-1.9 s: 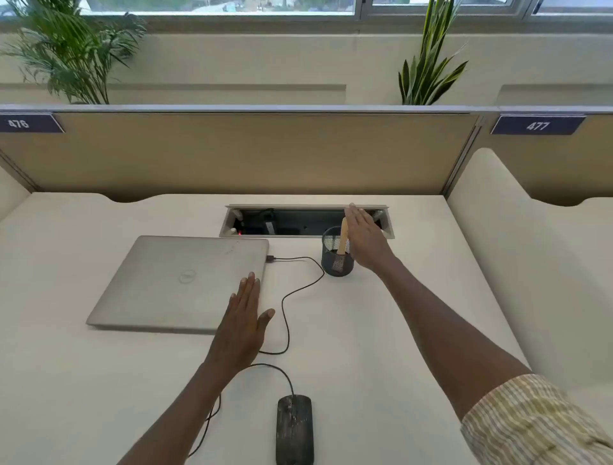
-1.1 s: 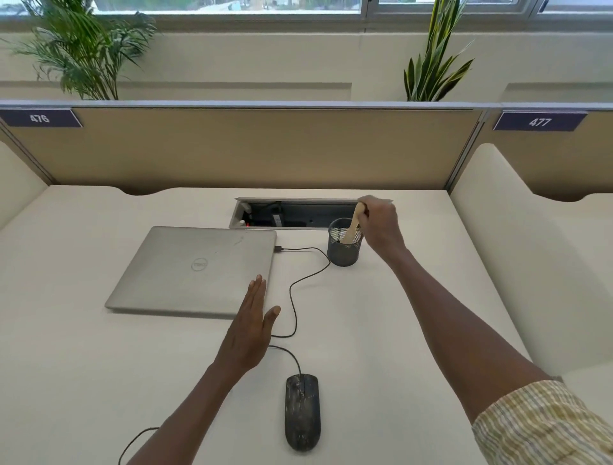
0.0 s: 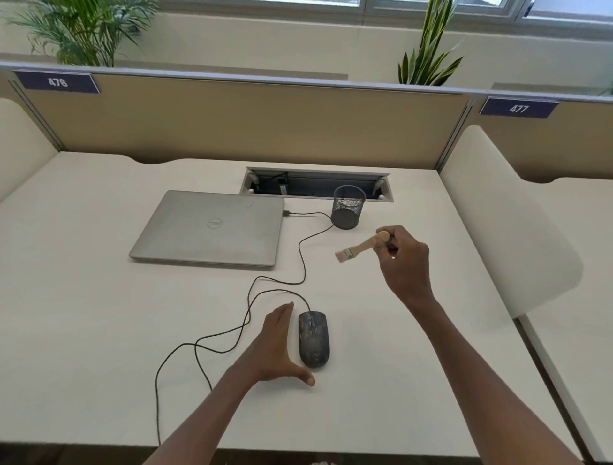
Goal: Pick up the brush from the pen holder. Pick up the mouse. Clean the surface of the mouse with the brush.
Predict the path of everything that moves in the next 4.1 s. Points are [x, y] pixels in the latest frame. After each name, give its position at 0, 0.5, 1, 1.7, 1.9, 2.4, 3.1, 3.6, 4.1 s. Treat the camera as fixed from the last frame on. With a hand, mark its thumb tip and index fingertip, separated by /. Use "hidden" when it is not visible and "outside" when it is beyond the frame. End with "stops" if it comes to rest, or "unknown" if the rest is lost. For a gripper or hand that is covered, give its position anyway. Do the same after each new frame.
small wooden-handled brush: [363, 246] [374, 270] [385, 300] [385, 325] [378, 335] outside outside outside outside
black wired computer mouse: [314, 339] [314, 339] [314, 337] [306, 343] [302, 353] outside outside outside outside
left hand: [318, 381]/[289, 302] [321, 378]/[296, 304] [322, 375]/[302, 309] [314, 385]/[300, 323] [311, 407]/[290, 325] outside/[281, 455] outside outside outside
right hand: [380, 241]/[379, 234] [392, 267]/[391, 260] [403, 299]/[401, 291] [405, 324]/[404, 316] [397, 337]/[396, 332] outside/[436, 447] outside outside outside

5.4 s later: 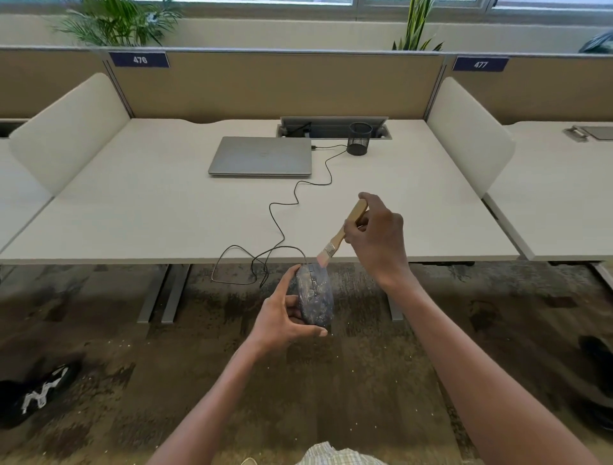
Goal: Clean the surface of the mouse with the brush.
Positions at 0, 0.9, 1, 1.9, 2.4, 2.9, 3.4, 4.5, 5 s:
small wooden-handled brush: [342, 233] [344, 248] [347, 253] [338, 259] [352, 254] [345, 251] [341, 250] [336, 270] [349, 270]
black wired computer mouse: [315, 295] [314, 298] [314, 299] [317, 296] [312, 292] [312, 290] [309, 283] [304, 282] [302, 280]
left hand: [326, 334]/[297, 264] [325, 335]/[295, 267] [325, 338]/[295, 269] [331, 333]/[298, 265] [325, 329]/[292, 263] [326, 328]/[290, 261] [323, 319]/[286, 255] [323, 318]/[285, 254] [325, 318]/[283, 251]
right hand: [351, 220]/[360, 193] [351, 237]/[365, 210] [356, 240]/[367, 214] [341, 249]/[353, 219] [358, 242]/[370, 217] [364, 249]/[355, 237] [363, 251]/[352, 241] [352, 269]/[347, 259] [359, 261]/[364, 254]

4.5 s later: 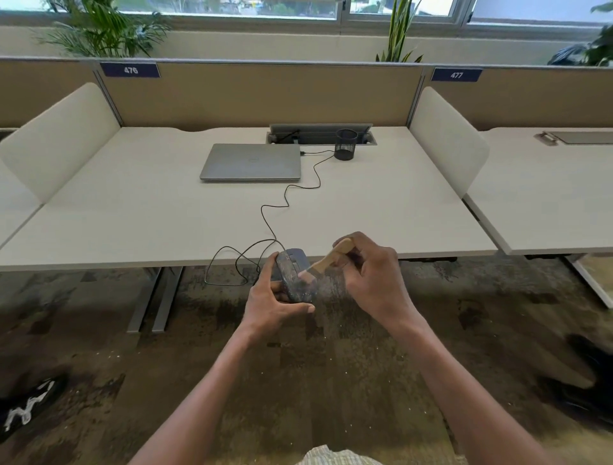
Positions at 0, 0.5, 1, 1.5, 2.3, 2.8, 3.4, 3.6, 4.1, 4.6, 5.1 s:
small wooden-handled brush: [326, 261] [337, 260] [337, 266] [341, 269] [341, 273] [341, 246] [331, 256] [323, 250] [319, 231] [321, 232] [320, 248]
left hand: [315, 309]/[277, 251] [317, 307]/[275, 247] [313, 304]/[272, 248] [311, 301]/[270, 246] [312, 303]/[276, 244] [315, 307]/[281, 245] [312, 303]/[282, 242] [313, 305]/[283, 243] [312, 314]/[288, 247] [310, 309]/[278, 245] [305, 301]/[271, 243]
right hand: [340, 259]/[335, 250] [347, 251]/[351, 245] [346, 259]/[351, 254] [349, 266]/[354, 262] [360, 273]/[355, 262] [361, 252]/[348, 243] [356, 248]/[339, 246] [346, 241]/[329, 237] [342, 224]/[324, 219] [346, 229]/[325, 225] [350, 240]/[330, 234]

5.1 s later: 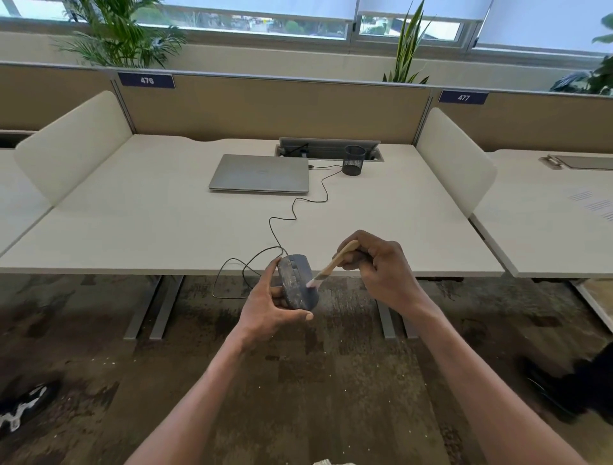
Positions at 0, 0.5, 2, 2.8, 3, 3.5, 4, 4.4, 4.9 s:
small wooden-handled brush: [332, 265] [324, 281] [344, 257] [328, 251] [328, 252] [336, 257] [339, 261] [344, 262] [348, 263]
black wired computer mouse: [298, 283] [294, 278] [302, 282] [310, 292] [312, 292] [315, 292] [317, 290] [317, 288] [313, 279]
left hand: [314, 318]/[281, 257] [313, 312]/[276, 254] [316, 318]/[285, 256] [317, 331]/[295, 260] [319, 331]/[299, 259] [321, 331]/[302, 261] [341, 330]/[304, 271] [335, 311]/[302, 274] [320, 301]/[289, 276]
right hand: [362, 258]/[343, 252] [343, 282]/[326, 277] [362, 257]/[353, 248] [338, 246]/[332, 242] [332, 249]/[327, 248] [329, 260]/[326, 262] [334, 262]/[330, 266] [338, 264]/[335, 265] [344, 263]/[338, 264]

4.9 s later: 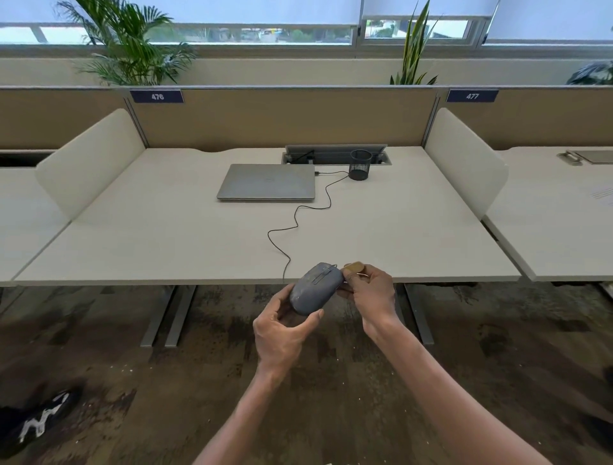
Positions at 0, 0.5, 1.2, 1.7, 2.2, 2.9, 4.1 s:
small wooden-handled brush: [351, 271] [362, 262] [303, 286] [281, 273] [281, 288] [285, 279] [307, 265]
black wired computer mouse: [316, 289] [315, 290] [321, 309] [323, 304] [319, 307] [325, 305] [324, 300]
left hand: [322, 311]/[292, 286] [317, 316]/[290, 285] [328, 320]/[302, 296] [329, 323]/[306, 303] [327, 318]/[303, 305] [327, 325]/[305, 305] [322, 324]/[298, 293]
right hand: [347, 272]/[341, 272] [372, 255]/[370, 249] [301, 268]/[304, 264] [273, 253]/[282, 255] [265, 263]/[273, 265] [275, 258]/[281, 261] [318, 243]/[308, 244]

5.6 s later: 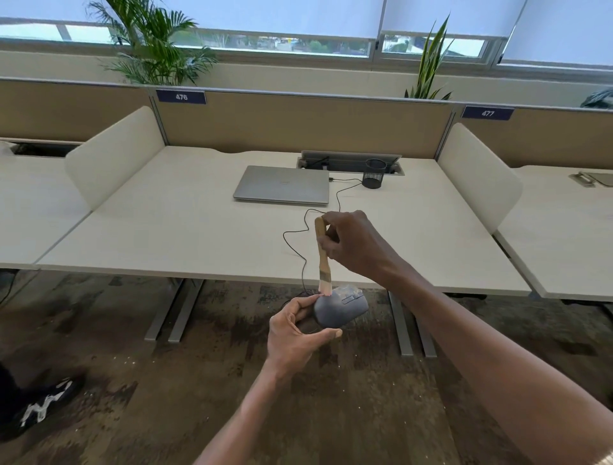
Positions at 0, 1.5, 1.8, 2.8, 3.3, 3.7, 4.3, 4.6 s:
small wooden-handled brush: [323, 256] [324, 280] [326, 282] [321, 277] [329, 271] [338, 277] [349, 273] [351, 277]
black wired computer mouse: [341, 306] [326, 325] stops
left hand: [340, 331]/[318, 297] [320, 354]/[302, 318] [322, 351]/[302, 315] [321, 359]/[304, 322] [322, 355]/[302, 320] stops
right hand: [323, 234]/[325, 237] [339, 267]/[328, 263] [337, 268]/[330, 263] [330, 255]/[326, 260] [340, 255]/[337, 252] [353, 261]/[345, 260] [368, 260]/[354, 256] [374, 263]/[353, 260]

